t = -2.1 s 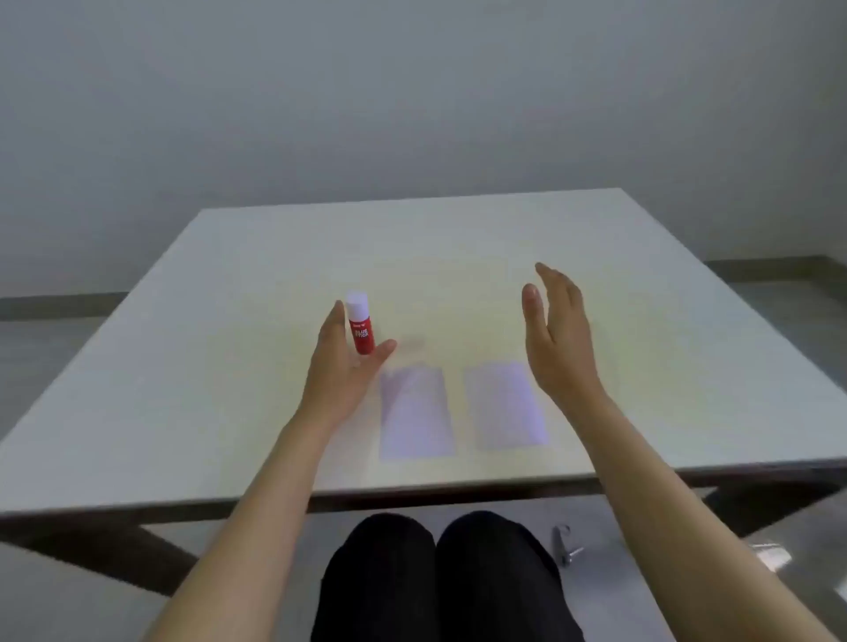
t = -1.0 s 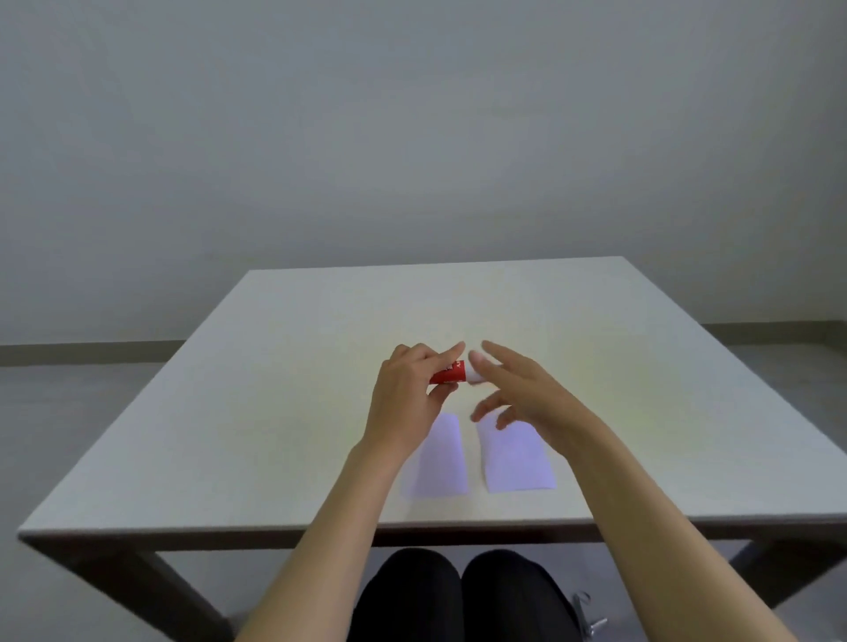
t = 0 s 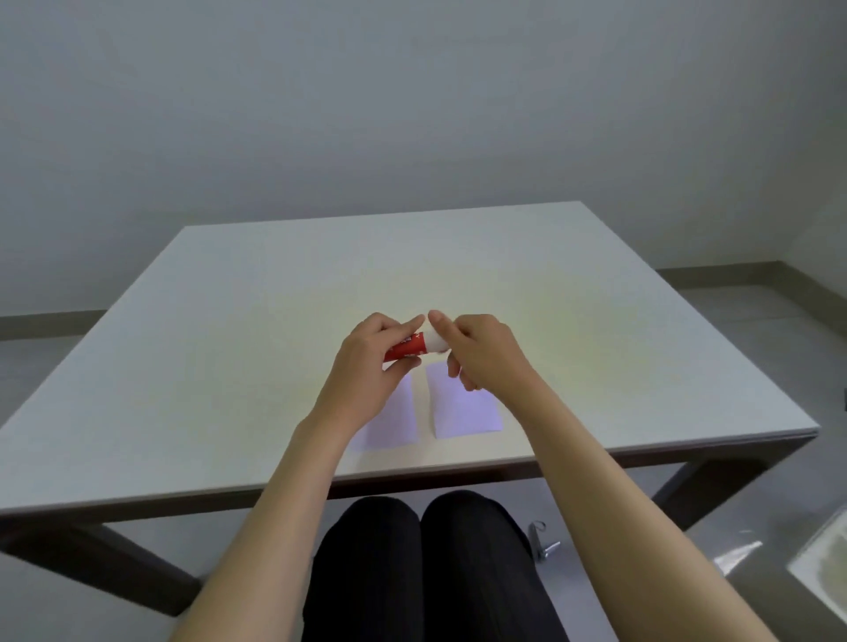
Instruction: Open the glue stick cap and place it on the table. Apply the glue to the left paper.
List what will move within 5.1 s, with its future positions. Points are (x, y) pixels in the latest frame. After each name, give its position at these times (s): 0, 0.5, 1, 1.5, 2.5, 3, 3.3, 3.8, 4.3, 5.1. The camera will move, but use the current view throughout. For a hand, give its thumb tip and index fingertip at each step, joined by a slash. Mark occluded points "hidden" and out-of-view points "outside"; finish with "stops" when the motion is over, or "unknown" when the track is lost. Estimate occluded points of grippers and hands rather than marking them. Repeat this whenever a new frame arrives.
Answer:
red glue stick: (406, 347) (366, 347) (352, 341) (368, 340) (378, 327) (391, 329) (392, 336) (407, 327) (405, 362) (386, 368)
white glue stick cap: (437, 342) (498, 326) stops
left hand: (412, 355)/(420, 313) (376, 349)/(373, 329) (367, 337)/(346, 329) (375, 327)/(360, 334) (382, 320)/(376, 320) (397, 322)/(394, 321) (397, 327)/(398, 326) (413, 334)/(406, 313) (377, 428)/(370, 353) (369, 426)/(371, 363)
right hand: (425, 318)/(441, 347) (495, 328)/(488, 320) (485, 335)/(504, 287) (400, 331)/(391, 368) (416, 318)/(404, 327) (420, 312)/(414, 344) (428, 324)/(425, 339) (425, 324)/(410, 327) (408, 354)/(408, 355) (389, 368)/(388, 359)

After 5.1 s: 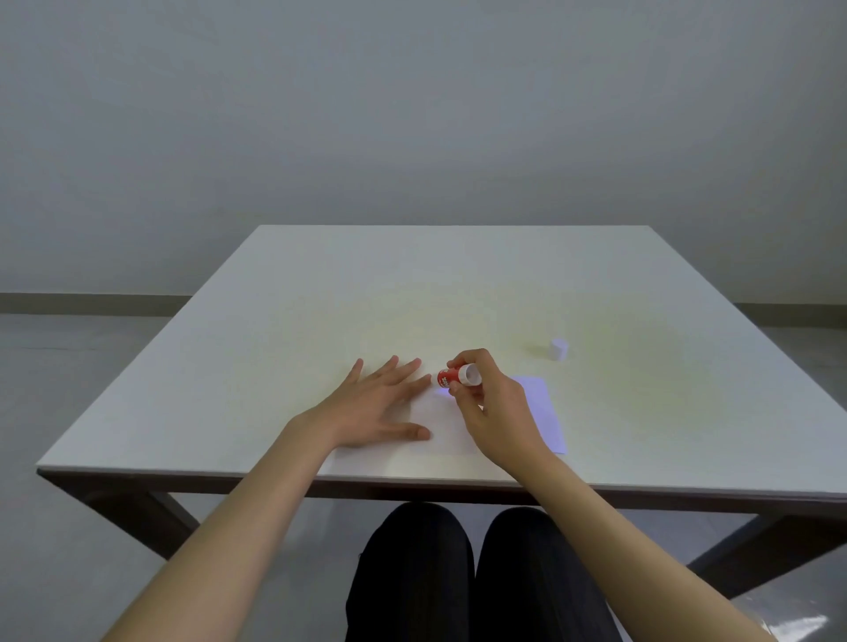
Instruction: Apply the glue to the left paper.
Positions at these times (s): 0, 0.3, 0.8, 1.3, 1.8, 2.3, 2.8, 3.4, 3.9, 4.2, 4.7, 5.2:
red glue stick: (453, 377) (445, 388) (470, 374) (477, 378) (496, 398) (503, 423) (469, 392) (449, 389) (478, 396) (479, 389) (454, 399) (477, 363)
left hand: (429, 432)/(433, 370) (427, 437)/(429, 368) (427, 438)/(429, 369) (428, 440)/(427, 368) (427, 440)/(428, 366) (427, 440)/(427, 365) (427, 441)/(427, 367) (428, 441)/(427, 365) (427, 441)/(426, 364) (427, 442)/(423, 363) (428, 444)/(423, 363) (431, 414)/(406, 339)
right hand: (456, 377)/(454, 368) (445, 389)/(444, 381) (469, 379)/(470, 365) (474, 383)/(476, 370) (498, 407)/(490, 393) (505, 425)/(500, 415) (466, 394)/(466, 386) (449, 390)/(453, 382) (481, 391)/(482, 386) (481, 383)/(483, 378) (456, 396)/(457, 390) (485, 361)/(484, 357)

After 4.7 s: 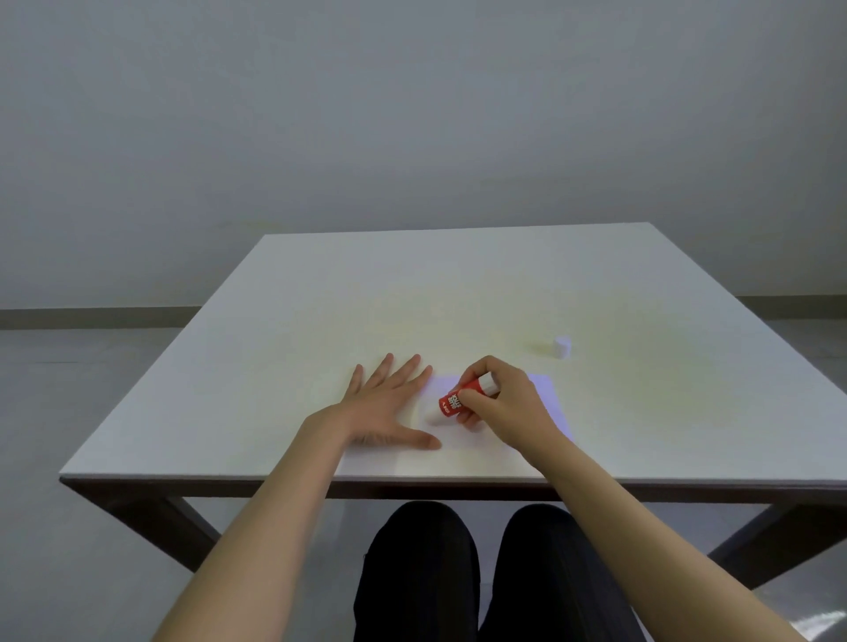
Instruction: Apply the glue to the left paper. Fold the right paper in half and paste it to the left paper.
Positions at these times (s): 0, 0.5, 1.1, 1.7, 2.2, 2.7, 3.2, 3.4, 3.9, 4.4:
red glue stick: (461, 398) (482, 363) (432, 329) (380, 334) stops
white paper slip: (449, 416) (449, 416) (449, 416) (448, 404) (438, 424) (480, 360) (501, 354) (527, 371) (530, 403) (532, 404)
left hand: (437, 445)/(429, 365) (439, 414)/(412, 342) (445, 329)/(444, 328) (389, 333)/(381, 333) (392, 326)/(331, 312) (447, 386)/(453, 391) (474, 371)/(480, 374) (497, 374)/(500, 382) (497, 405)/(501, 413) (500, 408)/(503, 414)
right hand: (463, 396)/(463, 390) (490, 361)/(489, 357) (477, 377)/(484, 362) (434, 439)/(432, 434) (446, 497)/(444, 500) (534, 364)/(531, 364) (550, 371)/(546, 372) (557, 384)/(563, 397) (561, 417)/(574, 429) (564, 420)/(572, 430)

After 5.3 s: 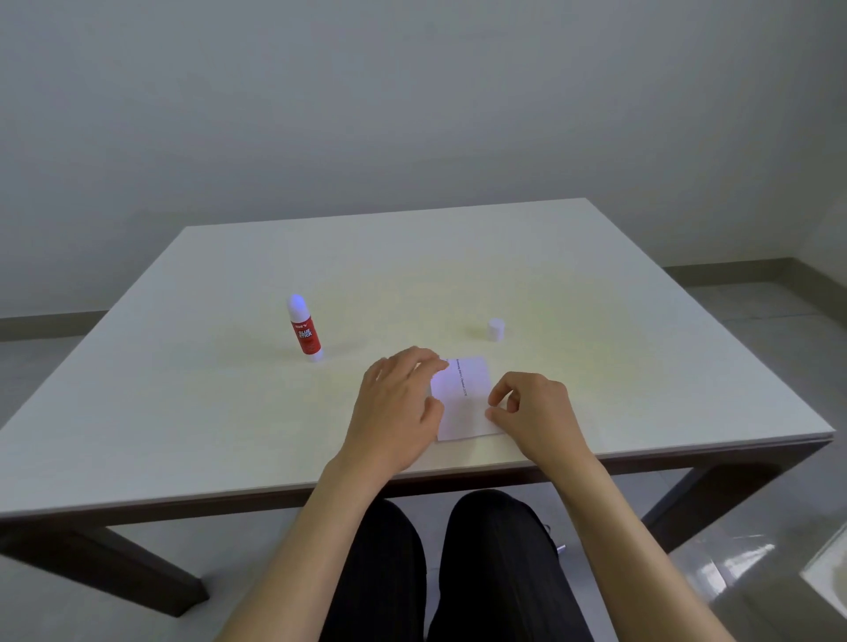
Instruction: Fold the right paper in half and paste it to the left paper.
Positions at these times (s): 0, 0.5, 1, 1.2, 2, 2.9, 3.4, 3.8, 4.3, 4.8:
white paper slip: (464, 398) (459, 396) (405, 403) (407, 394) (400, 405) stops
left hand: (427, 390)/(446, 355) (445, 410)/(439, 360) (405, 433)/(392, 365) (394, 434)/(392, 367) (400, 436)/(394, 366) (403, 440)/(390, 364) stops
right hand: (493, 406)/(492, 402) (492, 402)/(491, 406) (421, 407)/(412, 377) (369, 441)/(384, 382) (373, 447)/(387, 375) (375, 469)/(390, 393) (387, 414)/(411, 357) (389, 421)/(407, 361) (379, 483)/(392, 399) (405, 418)/(424, 363)

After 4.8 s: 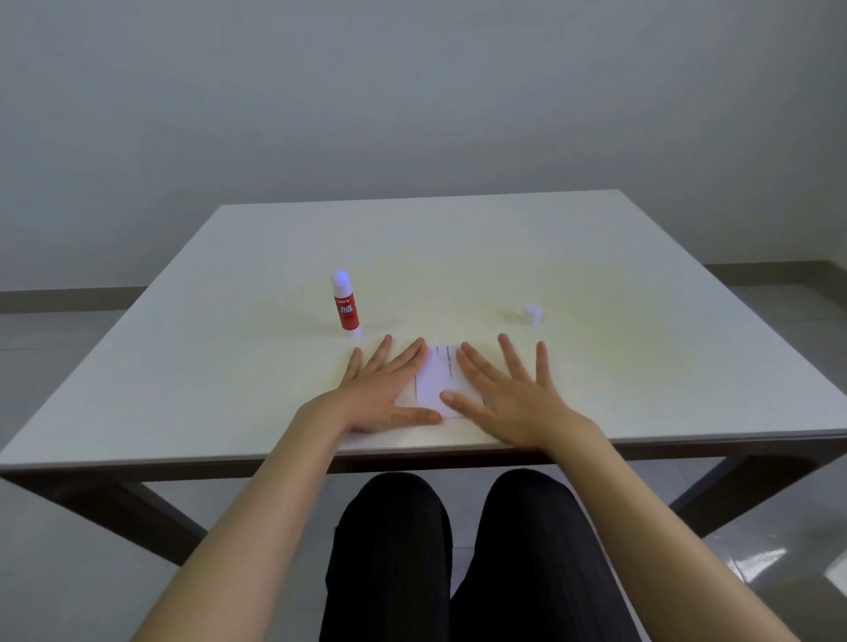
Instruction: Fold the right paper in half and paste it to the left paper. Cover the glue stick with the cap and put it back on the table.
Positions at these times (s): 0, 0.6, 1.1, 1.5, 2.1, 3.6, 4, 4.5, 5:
red glue stick: (347, 307) (347, 307) (347, 307) (347, 307) (347, 307) (421, 295) (436, 295) (428, 299) (398, 303)
white glue stick cap: (532, 312) (532, 312) (532, 312) (532, 312) (532, 312) (532, 312) (532, 312) (532, 312) (514, 312)
left hand: (442, 417)/(425, 342) (441, 416)/(426, 341) (442, 417)/(424, 342) (438, 411)/(420, 337) (361, 312)/(328, 295) (432, 283)/(431, 270) (449, 279)/(443, 272) (432, 274)/(430, 290) (412, 301)/(406, 266)
right hand: (446, 394)/(461, 343) (427, 391)/(441, 338) (436, 454)/(444, 374) (447, 434)/(458, 371) (476, 411)/(486, 346) (445, 303)/(430, 332) (471, 293)/(424, 334) (437, 326)/(462, 293) (512, 313)/(504, 300)

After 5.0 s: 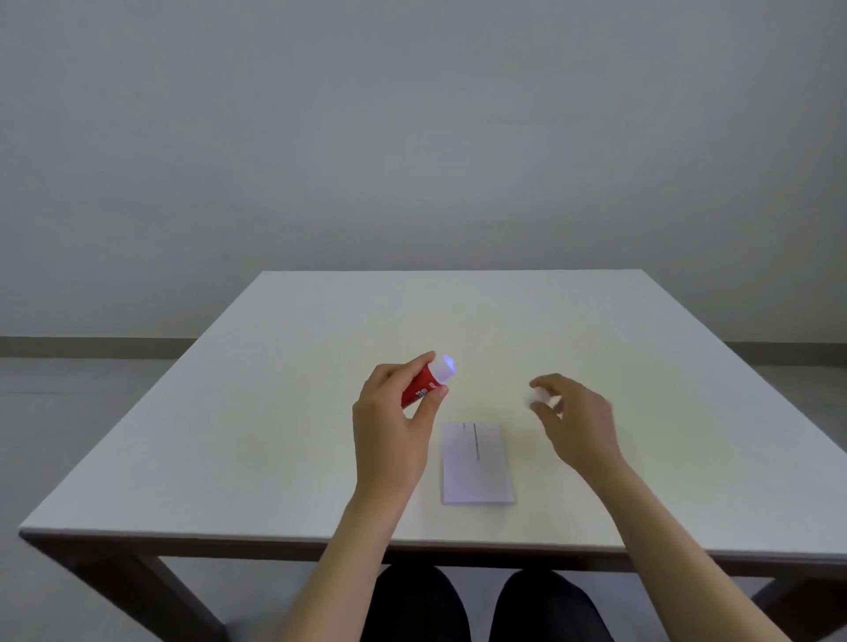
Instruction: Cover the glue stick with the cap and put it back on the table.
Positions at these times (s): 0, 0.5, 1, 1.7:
red glue stick: (425, 383) (416, 392) (420, 415) (397, 383)
white glue stick cap: (540, 396) (457, 368) (444, 390) (392, 358)
left hand: (440, 385)/(435, 350) (435, 394)/(424, 351) (439, 428)/(438, 377) (416, 387)/(399, 379)
right hand: (538, 396)/(530, 382) (459, 374)/(444, 349) (440, 388)/(436, 386) (471, 401)/(488, 428)

